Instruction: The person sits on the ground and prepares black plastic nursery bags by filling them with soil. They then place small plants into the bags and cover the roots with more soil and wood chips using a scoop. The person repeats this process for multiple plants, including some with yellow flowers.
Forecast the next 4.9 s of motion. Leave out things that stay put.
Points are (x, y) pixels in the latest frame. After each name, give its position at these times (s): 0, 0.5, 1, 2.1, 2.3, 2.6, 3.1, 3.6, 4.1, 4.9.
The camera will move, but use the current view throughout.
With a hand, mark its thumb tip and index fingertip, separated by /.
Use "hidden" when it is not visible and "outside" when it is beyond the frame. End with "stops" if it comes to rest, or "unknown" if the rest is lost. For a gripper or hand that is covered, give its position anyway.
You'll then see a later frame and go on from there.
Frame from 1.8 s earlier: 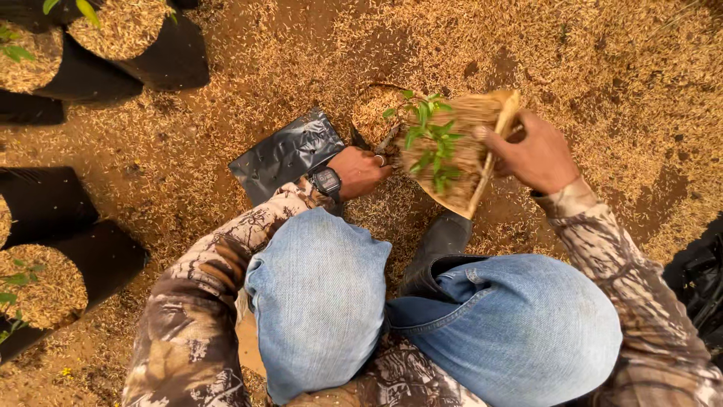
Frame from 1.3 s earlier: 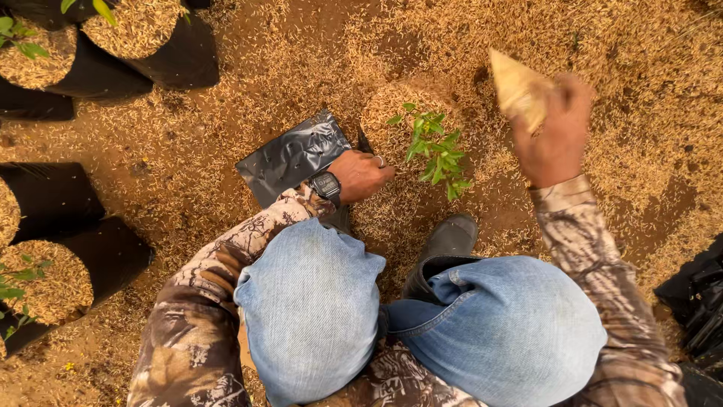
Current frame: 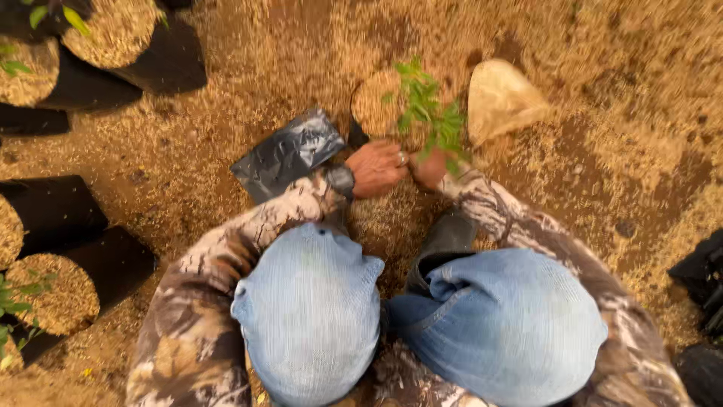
black nursery bag with seedling: (393, 111) (409, 122) (411, 117) (403, 123) (401, 114) (407, 108) (409, 109) (405, 113) (402, 114) (393, 123)
left hand: (393, 172)/(398, 171) (395, 162)/(385, 132) (392, 145)/(395, 114) (365, 105)/(356, 109) (362, 108)/(355, 121) (361, 104)/(352, 117) (377, 134)/(360, 143) (374, 138)/(361, 146) (382, 145)/(365, 142) (359, 106)/(344, 95)
right hand: (415, 171)/(413, 161) (438, 159)/(436, 133) (438, 131)/(443, 130) (445, 140)/(448, 130) (454, 124)/(453, 116) (455, 112)/(454, 110) (412, 177)/(415, 155) (378, 169)/(373, 145) (442, 132)/(441, 116) (481, 15)/(482, 12)

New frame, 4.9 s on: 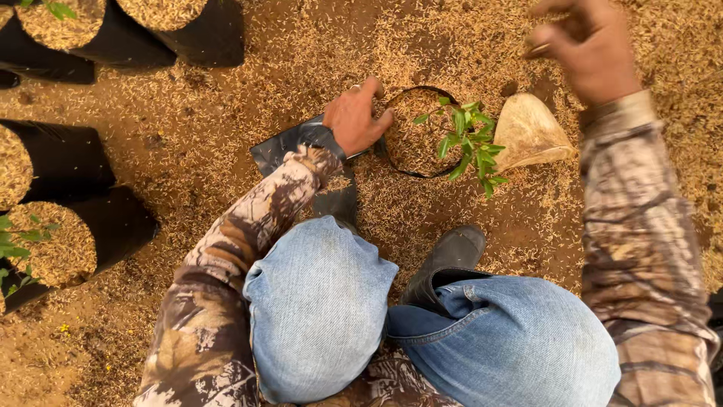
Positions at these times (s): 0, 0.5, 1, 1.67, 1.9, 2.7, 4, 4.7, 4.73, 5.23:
tan plastic scoop: (530, 132) (530, 132) (530, 132) (530, 132) (530, 132) (530, 132) (552, 88) (580, 46) (581, 42) outside
black nursery bag with seedling: (421, 132) (423, 134) (436, 125) (426, 122) (421, 108) (414, 103) (403, 105) stops
left hand: (391, 111)/(377, 97) (402, 98)/(394, 102) (400, 142)/(380, 147) (411, 170)/(414, 158) (378, 145)/(389, 128) (397, 158)/(405, 150) (359, 131)/(352, 96) (353, 134)/(352, 76) (350, 130)/(353, 76) (351, 124)/(358, 63)
right hand: (532, 38)/(533, 35) (422, 110)/(432, 114) (424, 182)/(423, 149) (473, 126)/(479, 113) (464, 154)/(471, 154) (427, 165)/(432, 164) (524, 123)/(521, 92) (601, 70)/(614, 68) (600, 65)/(612, 64) outside

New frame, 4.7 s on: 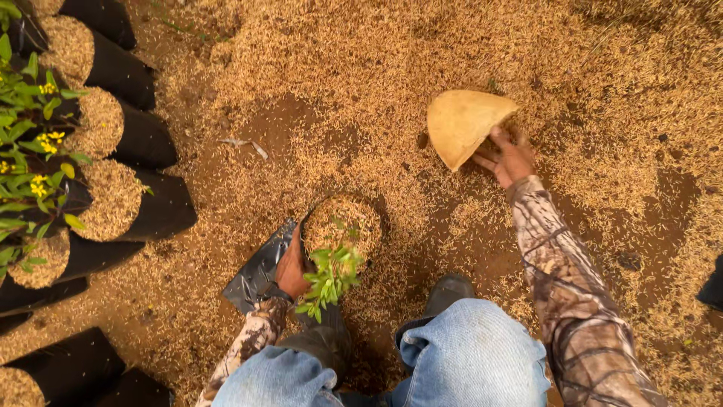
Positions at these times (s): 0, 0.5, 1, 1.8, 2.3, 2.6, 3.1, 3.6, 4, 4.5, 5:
tan plastic scoop: (463, 122) outside outside (484, 64) (471, 201) (443, 72) (454, 111) (406, 173) (370, 183) (428, 148) (452, 177)
black nursery bag with seedling: (342, 231) (342, 231) (342, 231) (342, 231) (342, 231) (342, 231) (342, 231) (363, 205) (359, 214) (343, 215) (343, 215)
left hand: (312, 262)/(294, 221) (309, 259)/(292, 214) (315, 258)/(302, 207) (326, 259)/(299, 213) (312, 262)/(295, 213) (313, 261)/(298, 213) (318, 234)/(304, 198) (319, 197)/(317, 197) (313, 197)/(323, 179) (347, 235)/(327, 204) (338, 230)/(326, 208)
right hand: (488, 134)/(504, 120) (592, 15)/outside outside (498, 111)/(510, 56) (468, 216)/(483, 206) (446, 98)/(453, 96) (468, 136)/(469, 126) (432, 190)/(421, 139) (404, 211)/(400, 153) (433, 187)/(464, 146) (383, 240)/(373, 217)

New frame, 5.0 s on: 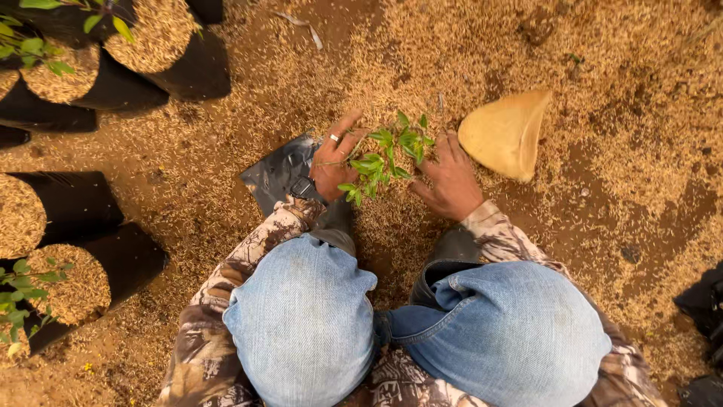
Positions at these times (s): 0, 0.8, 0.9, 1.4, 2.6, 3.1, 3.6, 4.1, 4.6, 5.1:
left hand: (371, 154)/(368, 126) (361, 154)/(354, 116) (377, 166)/(373, 117) (395, 157)/(399, 141) (362, 136)/(357, 111) (351, 152)/(340, 124) (360, 165)/(344, 160) (347, 133)/(343, 142) (368, 158)/(356, 170) (364, 149)/(348, 160)
right hand: (411, 179)/(410, 152) (630, 177)/(634, 174) (588, 197)/(597, 187) (421, 137)/(425, 127) (444, 91)/(443, 85) (443, 171)/(440, 144) (409, 197)/(433, 194) (430, 150)/(428, 146) (410, 187)/(398, 169) (391, 188)/(384, 166)

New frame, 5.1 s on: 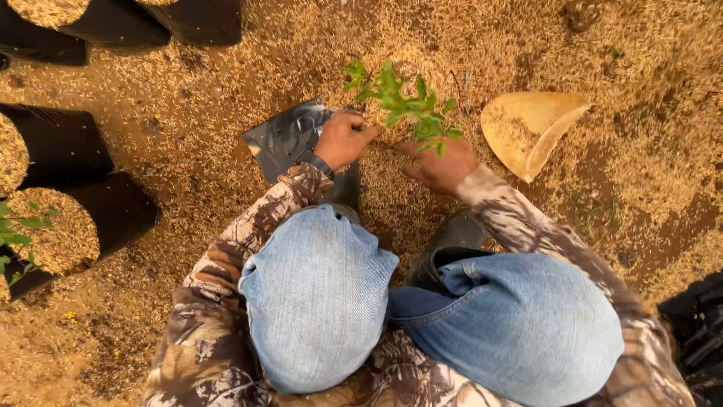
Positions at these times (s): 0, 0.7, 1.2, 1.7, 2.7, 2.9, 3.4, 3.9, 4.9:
black nursery bag with seedling: (411, 99) (404, 104) (404, 104) (404, 104) (396, 117) (394, 118) (400, 121) (393, 116) (404, 141)
left hand: (377, 129)/(358, 138) (371, 130)/(363, 104) (377, 126)/(377, 95) (364, 91)/(357, 66) (362, 130)/(362, 98) (359, 141)/(356, 110) (367, 146)/(346, 110) (374, 159)/(343, 118) (370, 141)/(365, 151)
right hand: (403, 171)/(397, 148) (445, 116)/(445, 99) (423, 76)/(432, 83) (403, 80)/(404, 71) (426, 126)/(423, 92) (418, 100)/(415, 83) (422, 131)/(443, 84) (397, 165)/(442, 94) (449, 135)/(444, 140)

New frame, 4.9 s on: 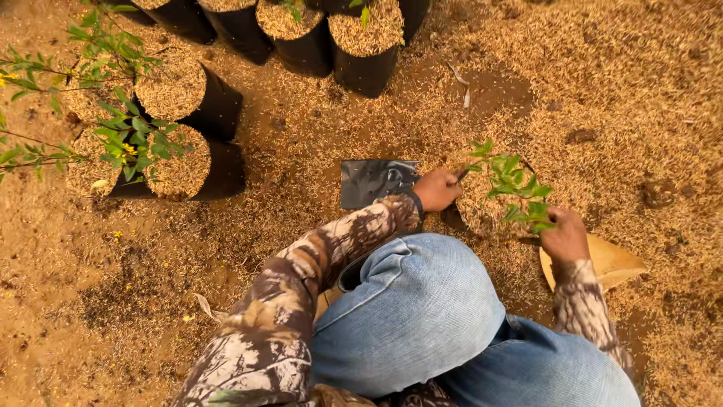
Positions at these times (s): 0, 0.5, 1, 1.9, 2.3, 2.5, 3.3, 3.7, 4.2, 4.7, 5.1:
black nursery bag with seedling: (495, 198) (484, 192) (203, 214) (91, 228) (110, 219) stops
flat stack of black plastic bags: (376, 183) (376, 183) (376, 183) (376, 183) (376, 183) (400, 166) (485, 162) (493, 162) (456, 160) (339, 166) (353, 141)
single empty black plastic bag: hidden hidden hidden hidden hidden hidden hidden hidden (514, 181) (660, 164) (580, 191)
left hand: (458, 189)/(449, 196) (441, 179)/(430, 189) (172, 255)/(183, 253) (127, 249)/(113, 255) (313, 183)/(305, 177) (370, 175)/(351, 171) (496, 157)/(492, 163) (497, 166)/(491, 169) (424, 151)/(419, 154) (314, 175)/(305, 177) (447, 152)/(449, 107)
right hand: (535, 210)/(528, 214) (540, 196)/(534, 204) (511, 186)/(510, 200) (534, 202)/(529, 212) (540, 206)/(532, 211) (541, 204)/(533, 205) (508, 169)/(504, 171) (522, 170)/(511, 169) (568, 197)/(562, 191) (704, 235)/(707, 232) (703, 172)/(700, 169)

